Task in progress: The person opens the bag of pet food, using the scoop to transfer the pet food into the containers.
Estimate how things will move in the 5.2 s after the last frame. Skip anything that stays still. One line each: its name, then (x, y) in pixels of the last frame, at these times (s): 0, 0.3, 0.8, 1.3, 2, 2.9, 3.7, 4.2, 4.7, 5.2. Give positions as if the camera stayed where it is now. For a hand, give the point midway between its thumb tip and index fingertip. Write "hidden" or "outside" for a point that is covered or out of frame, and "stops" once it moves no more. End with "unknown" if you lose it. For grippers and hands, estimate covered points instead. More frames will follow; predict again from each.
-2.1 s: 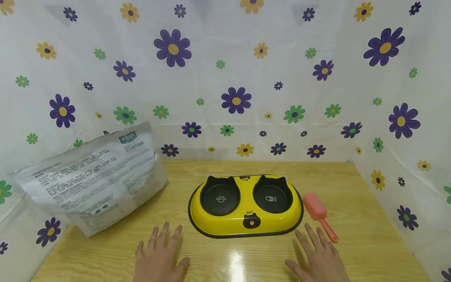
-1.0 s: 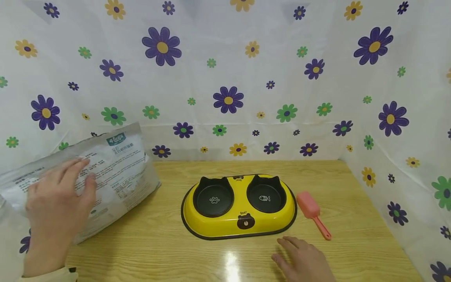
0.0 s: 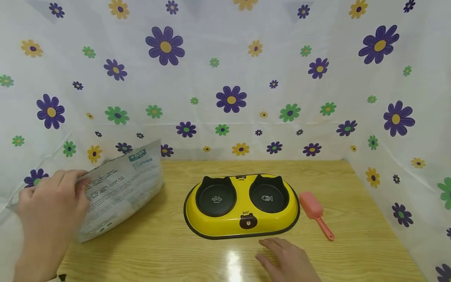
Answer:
teal and white pet food bag: (102, 193) (113, 197) (125, 200) (130, 193) (134, 199) (136, 201) stops
left hand: (86, 174) (100, 193) (119, 210) (128, 201) (144, 225) (156, 234) (158, 228) (164, 227) stops
right hand: (248, 243) (237, 244) (238, 248) (220, 246) (181, 223) (167, 225) (162, 223) (166, 218) (167, 220) (170, 220)

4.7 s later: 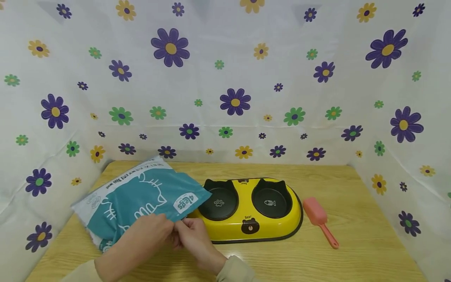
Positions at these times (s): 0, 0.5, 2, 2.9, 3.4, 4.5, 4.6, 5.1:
left hand: (164, 230) (165, 229) (170, 232) (162, 226) (161, 228) (158, 218) (157, 216) (150, 217)
right hand: (168, 224) (171, 223) (165, 224) (167, 227) (166, 227) (164, 216) (163, 213) (159, 214)

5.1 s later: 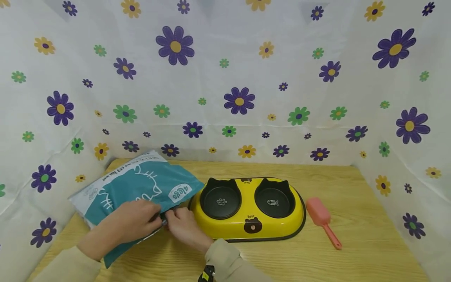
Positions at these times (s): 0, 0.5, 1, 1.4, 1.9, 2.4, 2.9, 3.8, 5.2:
left hand: (154, 214) (151, 210) (146, 204) (139, 198) (137, 196) (137, 196) (134, 198) (136, 200) (136, 208)
right hand: (162, 212) (167, 221) (173, 226) (177, 229) (177, 222) (182, 213) (185, 215) (246, 206) (313, 226)

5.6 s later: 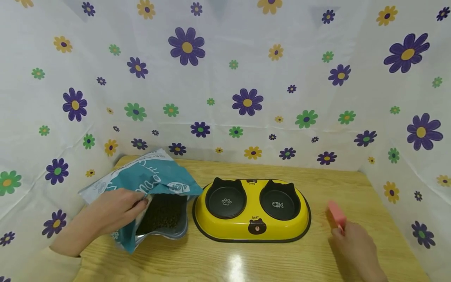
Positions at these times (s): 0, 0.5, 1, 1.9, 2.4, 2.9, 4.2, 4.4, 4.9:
pink plastic scoop: (339, 218) (328, 211) (268, 216) (188, 221) (177, 207) (175, 206) (171, 215) (172, 216) (183, 217)
scoopful of brown kibble: hidden hidden hidden hidden hidden hidden (164, 212) (165, 212) (176, 214)
right hand: (325, 228) (319, 214) (267, 224) (194, 228) (183, 216) (181, 213) (178, 220) (179, 221) (192, 222)

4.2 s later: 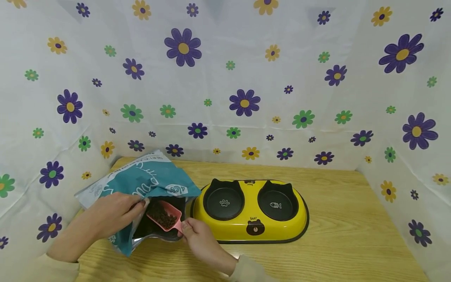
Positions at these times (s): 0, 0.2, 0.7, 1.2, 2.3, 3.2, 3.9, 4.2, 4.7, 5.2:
pink plastic scoop: (168, 218) (169, 218) (181, 220) (214, 213) (236, 200) (235, 197) (233, 197) (233, 198) (232, 200) (213, 218)
scoopful of brown kibble: (161, 215) (162, 214) (174, 216) (208, 210) (234, 198) (224, 206) stops
right hand: (176, 222) (177, 223) (190, 224) (219, 219) (233, 207) (234, 209) (233, 206) (233, 205) (232, 209) (219, 222)

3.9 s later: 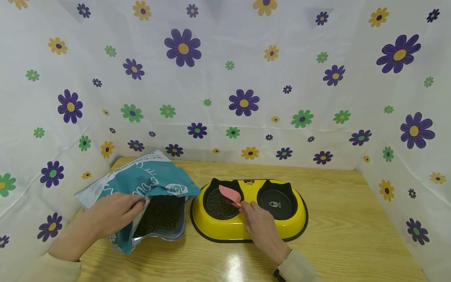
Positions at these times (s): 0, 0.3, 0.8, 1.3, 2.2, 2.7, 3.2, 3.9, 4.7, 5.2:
pink plastic scoop: (233, 197) (233, 197) (231, 200) (213, 217) (182, 221) (177, 218) (175, 220) (169, 225) (169, 221) (176, 217)
scoopful of brown kibble: hidden hidden hidden hidden hidden hidden hidden (158, 220) (161, 218) (170, 215)
right hand: (233, 205) (233, 204) (232, 208) (219, 221) (184, 226) (181, 227) (178, 222) (172, 227) (176, 225) (184, 220)

